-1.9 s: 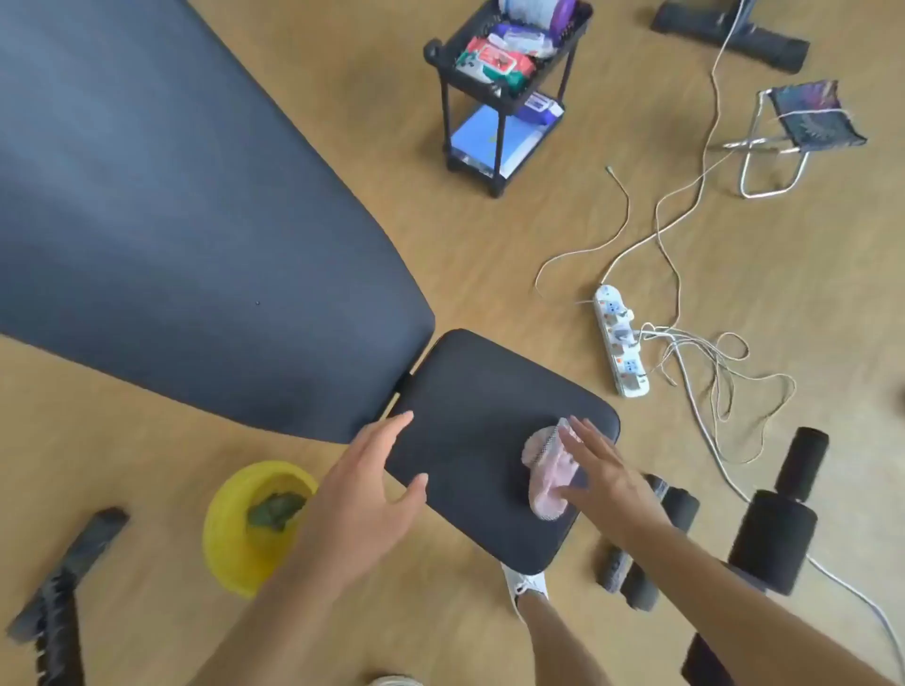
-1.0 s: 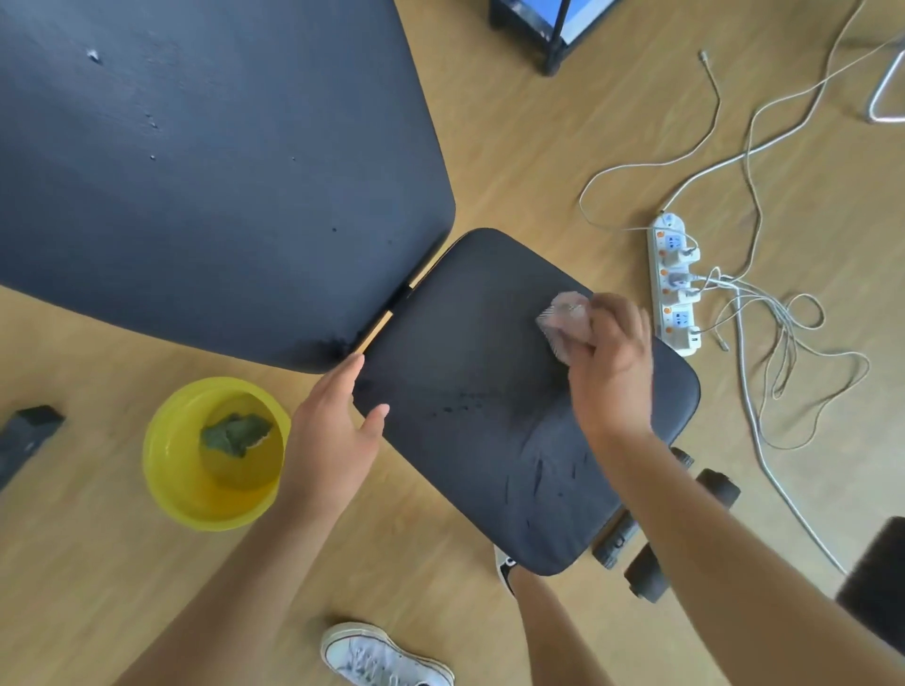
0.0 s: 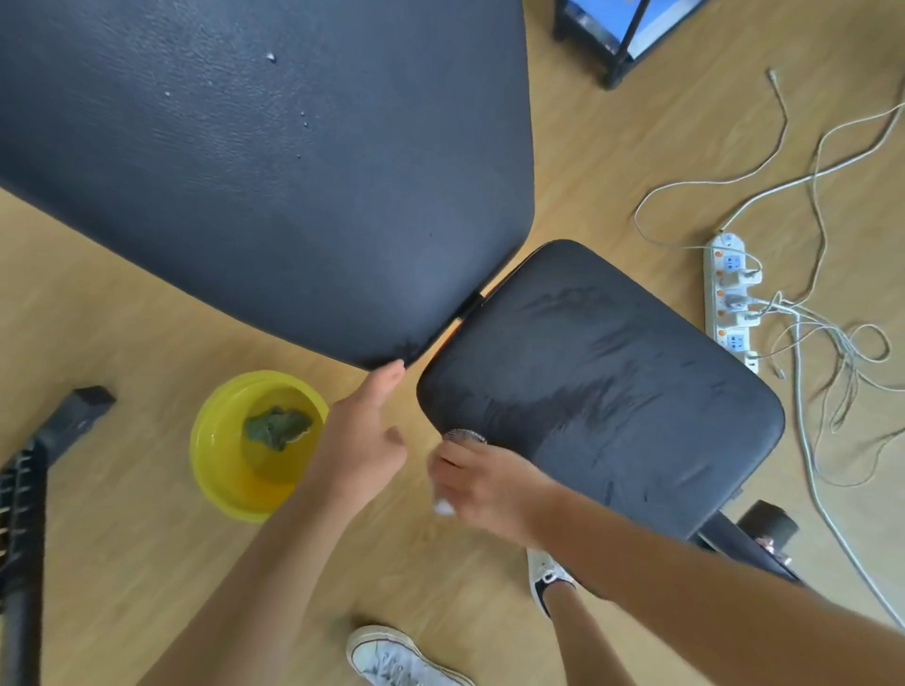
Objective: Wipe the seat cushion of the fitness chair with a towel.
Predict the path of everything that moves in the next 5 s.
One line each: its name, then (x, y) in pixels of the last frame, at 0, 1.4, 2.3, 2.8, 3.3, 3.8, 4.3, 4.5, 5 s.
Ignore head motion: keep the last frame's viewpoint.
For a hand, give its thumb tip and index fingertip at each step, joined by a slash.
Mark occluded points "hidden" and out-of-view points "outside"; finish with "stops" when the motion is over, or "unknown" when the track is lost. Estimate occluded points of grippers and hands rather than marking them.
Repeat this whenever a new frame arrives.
small pink towel: (455, 455) (726, 427) (571, 240) (686, 543) (649, 573) (599, 600) (556, 572) (473, 477) (467, 467)
left hand: (386, 431)/(399, 356) (444, 430)/(452, 347) (442, 423)/(453, 343) (422, 415)/(448, 350) (563, 410)/(558, 333) (575, 411)/(584, 343) (465, 406)/(435, 356) (460, 403)/(432, 360) (451, 390)/(432, 361)
right hand: (453, 483)/(443, 489) (745, 448)/(728, 432) (553, 257)/(595, 256) (662, 528)/(678, 565) (632, 559)/(625, 595) (598, 570)/(582, 586) (554, 551)/(533, 564) (473, 454)/(453, 461) (470, 445)/(453, 460)

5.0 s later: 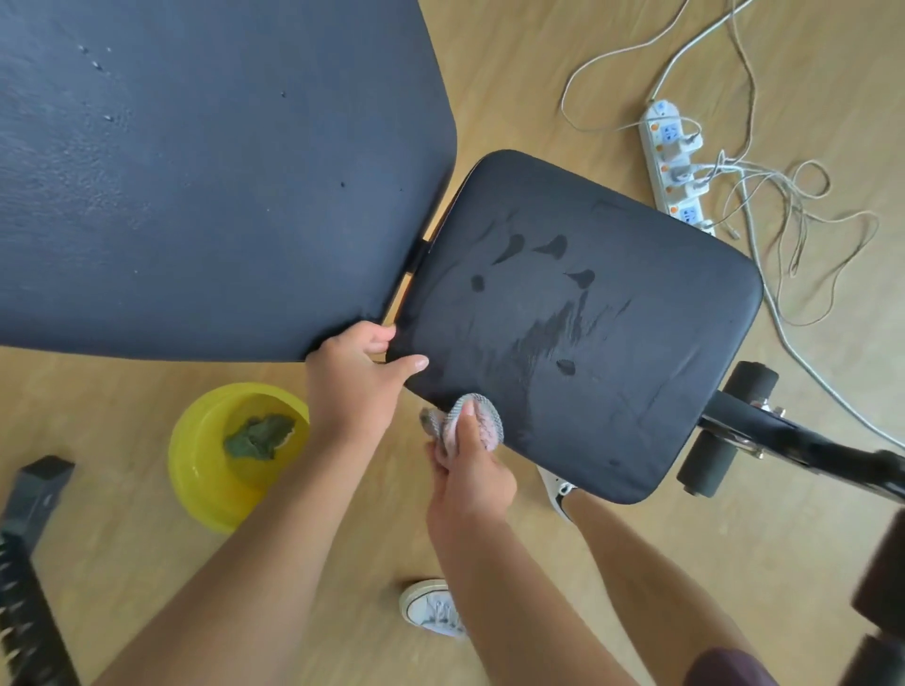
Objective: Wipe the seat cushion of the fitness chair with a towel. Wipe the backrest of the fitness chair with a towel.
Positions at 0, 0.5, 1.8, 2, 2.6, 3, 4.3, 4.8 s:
small pink towel: (464, 427) (536, 466) outside outside outside outside outside outside
left hand: (423, 355)/(394, 330) (423, 353)/(390, 331) outside outside outside outside outside outside
right hand: (460, 405)/(447, 424) (520, 457)/(521, 455) outside outside outside outside outside outside

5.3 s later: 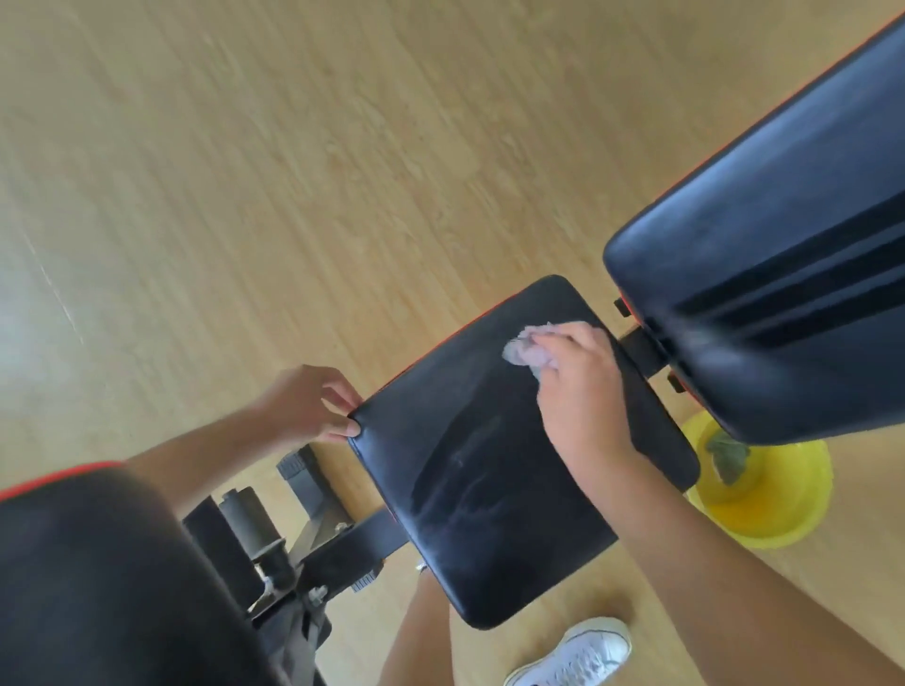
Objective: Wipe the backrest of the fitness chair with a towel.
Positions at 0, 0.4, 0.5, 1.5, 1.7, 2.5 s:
small pink towel: (527, 348) (502, 299) (547, 274) (408, 587) (331, 509) (462, 662)
left hand: (345, 438)/(349, 414) (349, 456)/(334, 413) (367, 443)/(364, 402) (371, 442)/(344, 449) (372, 434)/(329, 438) (356, 425)/(348, 437)
right hand: (550, 352)/(522, 342) (525, 300)/(502, 310) (584, 279)/(569, 286) (405, 600)/(421, 651) (385, 536)/(354, 530) (487, 673)/outside

